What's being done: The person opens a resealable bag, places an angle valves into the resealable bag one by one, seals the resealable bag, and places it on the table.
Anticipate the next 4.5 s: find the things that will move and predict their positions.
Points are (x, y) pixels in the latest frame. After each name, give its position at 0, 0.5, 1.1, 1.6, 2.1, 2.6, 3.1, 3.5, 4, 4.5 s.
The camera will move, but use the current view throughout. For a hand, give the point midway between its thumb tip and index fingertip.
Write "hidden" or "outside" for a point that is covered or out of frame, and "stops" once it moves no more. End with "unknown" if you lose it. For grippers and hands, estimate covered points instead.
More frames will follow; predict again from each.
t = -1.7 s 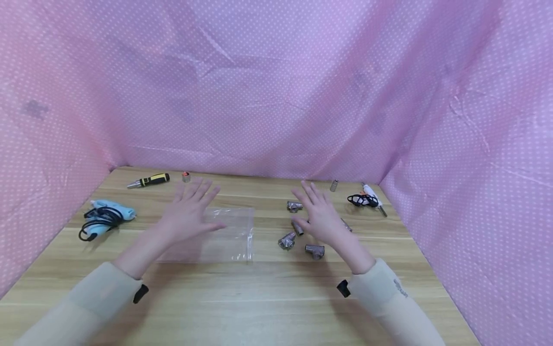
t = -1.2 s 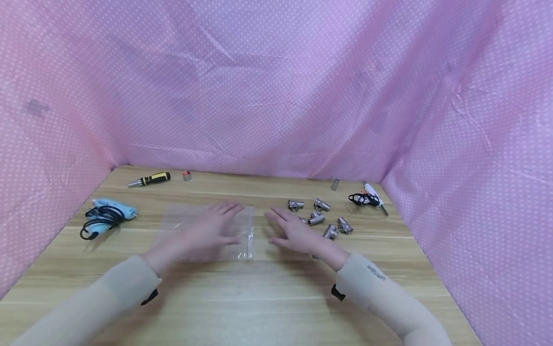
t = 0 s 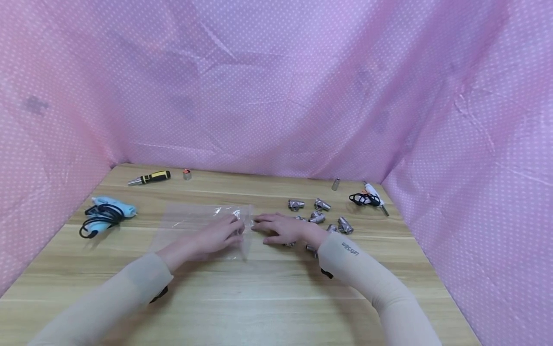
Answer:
clear resealable plastic bag: (204, 232) (206, 232) (213, 236) (216, 240) (216, 245) (217, 248) (218, 245) (220, 243) (219, 240) (216, 238)
left hand: (240, 240) (235, 238) (227, 226) (228, 233) (220, 237) (224, 226) (239, 222) stops
right hand: (254, 236) (253, 238) (254, 231) (261, 231) (265, 237) (267, 237) (264, 236) (265, 240) (269, 240) (287, 240)

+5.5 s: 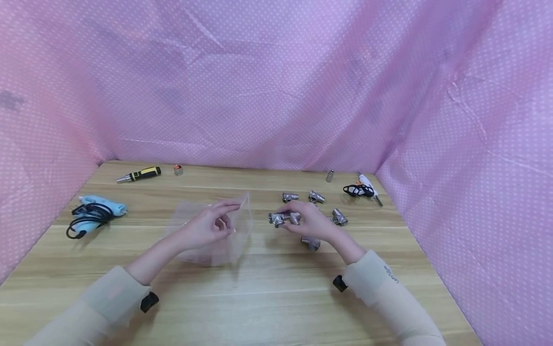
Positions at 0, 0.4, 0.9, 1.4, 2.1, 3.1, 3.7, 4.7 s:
clear resealable plastic bag: (211, 232) (213, 234) (218, 233) (219, 235) (224, 237) stops
chrome angle valve: (278, 219) (258, 217) (252, 222) (257, 219) (238, 245) stops
chrome angle valve: (310, 243) (310, 243) (310, 243) (310, 243) (310, 243) (310, 243) (310, 244) (304, 226)
left hand: (232, 221) (235, 218) (234, 218) (231, 233) (234, 226) (231, 226) (230, 221) (232, 218)
right hand: (278, 221) (258, 220) (250, 223) (255, 221) (259, 219) (302, 234) (307, 247) (301, 228)

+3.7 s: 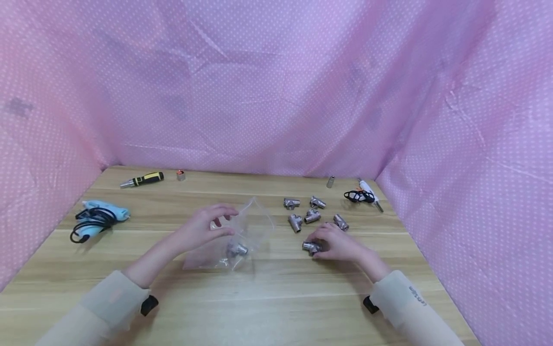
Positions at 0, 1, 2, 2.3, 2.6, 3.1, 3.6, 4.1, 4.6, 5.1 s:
chrome angle valve: (312, 248) (307, 229) (271, 211) (258, 215) (251, 222) (252, 224) (242, 241) stops
right hand: (309, 252) (303, 232) (271, 216) (257, 219) (247, 226) (245, 227) (262, 222) (297, 218) (319, 228) (325, 232)

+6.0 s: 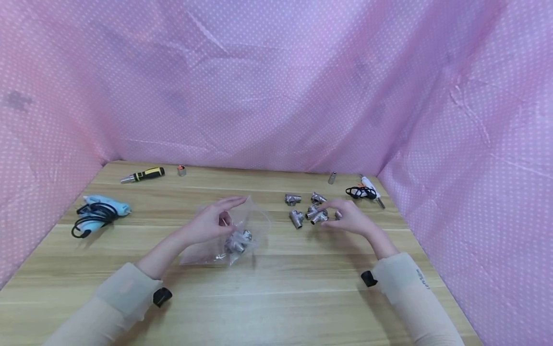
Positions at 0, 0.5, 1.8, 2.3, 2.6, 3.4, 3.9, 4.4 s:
chrome angle valve: (319, 217) (298, 205) (249, 243) stops
chrome angle valve: (296, 219) (296, 219) (296, 219) (296, 219) (296, 219) (297, 220) (286, 211) (258, 216)
right hand: (319, 219) (297, 206) (273, 217) (294, 218) (295, 220) (291, 220) (282, 214) (253, 219)

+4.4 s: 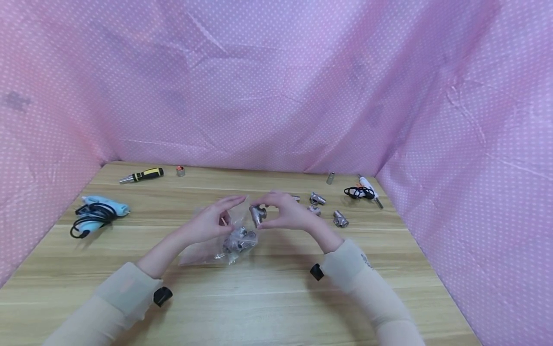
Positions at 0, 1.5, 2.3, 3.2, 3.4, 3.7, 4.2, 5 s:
chrome angle valve: (257, 214) (247, 227) stops
chrome angle valve: (314, 210) (314, 210) (312, 214) (306, 204) (297, 204) (280, 207) (259, 221) (252, 248)
right hand: (252, 218) (306, 211) (311, 213) (305, 204) (297, 204) (280, 207) (253, 224) (276, 211)

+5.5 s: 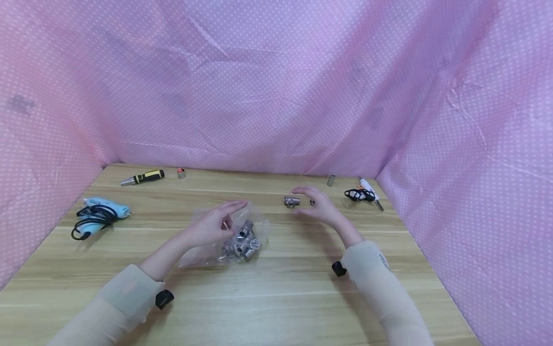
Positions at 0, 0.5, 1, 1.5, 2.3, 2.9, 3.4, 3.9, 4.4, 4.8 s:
chrome angle valve: (292, 201) (292, 201) (292, 201) (293, 197) (282, 196) (261, 221) (251, 238) (254, 235) stops
right hand: (292, 202) (292, 201) (290, 205) (290, 201) (281, 197) (259, 223) (250, 231) (276, 220) (317, 215) (336, 219)

